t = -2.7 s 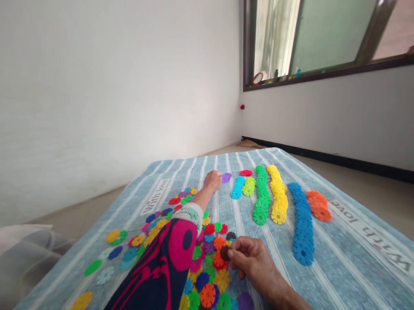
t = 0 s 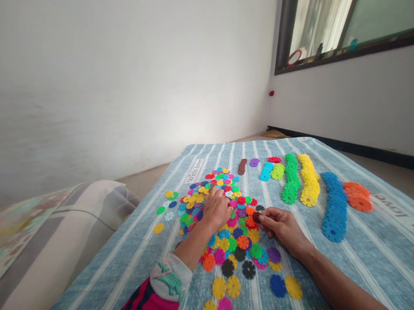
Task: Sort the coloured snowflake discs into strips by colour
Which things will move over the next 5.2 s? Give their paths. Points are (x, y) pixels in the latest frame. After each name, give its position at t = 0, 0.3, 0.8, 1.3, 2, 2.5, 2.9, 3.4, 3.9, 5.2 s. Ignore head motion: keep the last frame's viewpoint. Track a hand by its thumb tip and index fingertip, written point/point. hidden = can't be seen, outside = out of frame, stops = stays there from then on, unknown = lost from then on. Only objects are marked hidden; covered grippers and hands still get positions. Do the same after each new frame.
brown snowflake disc: (257, 217) (257, 216) (257, 216) (257, 215) (256, 214) (242, 170) (242, 169) (242, 171) (241, 175) (241, 175)
yellow snowflake disc: hidden hidden (223, 197) (250, 213) (254, 211) (257, 213) (255, 211) (255, 211) (256, 212) (257, 218)
left hand: (232, 207)/(229, 210) (230, 208)/(228, 209) (230, 198)/(228, 204) (253, 214)/(253, 218) (257, 217)/(258, 222) (240, 172)/(242, 172) (239, 170)/(242, 172) (240, 171)/(241, 170) (235, 181)/(236, 180) (188, 205)/(193, 208)

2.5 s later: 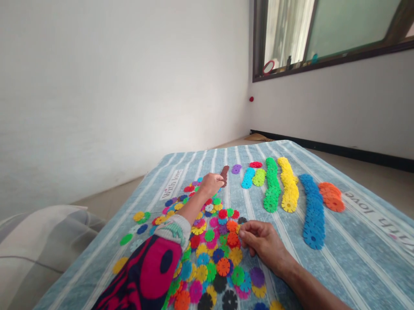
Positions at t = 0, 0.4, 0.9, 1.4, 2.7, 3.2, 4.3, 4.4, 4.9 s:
left hand: (222, 183)/(225, 184) (222, 180)/(225, 183) (222, 182)/(224, 180) (217, 193)/(219, 192) (162, 231)/(168, 233) (178, 251)/(180, 237) (157, 241)/(159, 241) (156, 240)/(159, 240) (147, 233)/(150, 236)
right hand: (238, 231)/(241, 241) (238, 232)/(242, 242) (238, 233)/(241, 242) (238, 234)/(241, 244) (237, 239)/(243, 249) (218, 271)/(217, 272) (223, 262)/(226, 270) stops

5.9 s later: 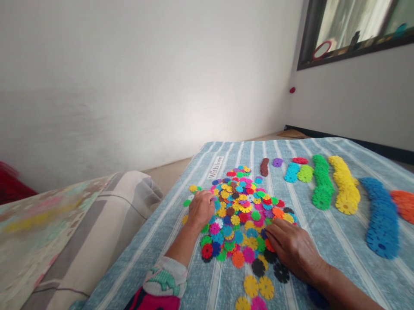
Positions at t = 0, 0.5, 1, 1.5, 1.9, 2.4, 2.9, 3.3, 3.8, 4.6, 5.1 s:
brown snowflake disc: (230, 211) (230, 211) (230, 211) (230, 211) (231, 211) (231, 209) (231, 210) (230, 209) (223, 202) (230, 198) (262, 170)
left hand: (211, 200)/(216, 200) (222, 199)/(222, 199) (221, 200)/(222, 197) (218, 194)/(217, 199) (229, 208)/(229, 211) (229, 213)/(232, 210) (232, 215)/(231, 215) (232, 215)/(229, 215) (224, 206)/(222, 206) (229, 201)/(231, 201) (261, 174)/(263, 173)

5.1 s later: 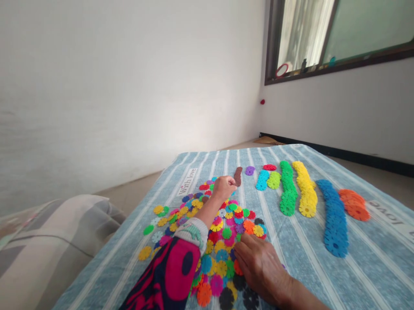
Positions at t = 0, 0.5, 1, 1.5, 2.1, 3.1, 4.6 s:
left hand: (235, 188)/(236, 187) (238, 185)/(240, 183) (237, 191)/(233, 188) (227, 199)/(225, 198) (205, 205)/(208, 204) (208, 212)/(207, 212) (205, 204)/(205, 204)

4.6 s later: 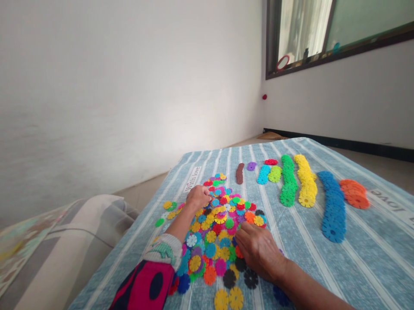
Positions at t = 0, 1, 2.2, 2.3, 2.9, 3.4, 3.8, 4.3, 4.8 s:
brown snowflake disc: (210, 194) (239, 179) (239, 183) (239, 183) (239, 183) hidden hidden hidden hidden
brown snowflake disc: hidden hidden hidden hidden (211, 185) (238, 181) stops
left hand: (208, 198)/(209, 198) (238, 183)/(240, 179) (218, 199)/(217, 201) (218, 200)/(217, 200) (212, 188)/(212, 190) (235, 182)/(237, 184) (230, 182)/(231, 183) (218, 201)/(220, 197) (193, 217)/(196, 208)

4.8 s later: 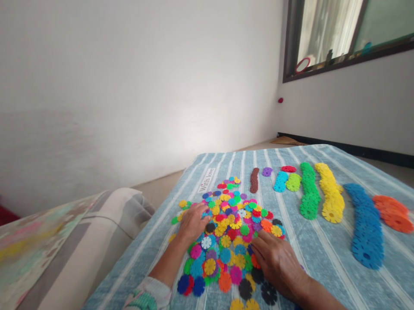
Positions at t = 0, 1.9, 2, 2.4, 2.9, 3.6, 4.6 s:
left hand: (208, 216)/(210, 208) (246, 187)/(249, 190) (248, 186)/(250, 190) (240, 192)/(244, 193) (232, 232)/(234, 223) (215, 242)/(211, 227) (234, 264)/(228, 238)

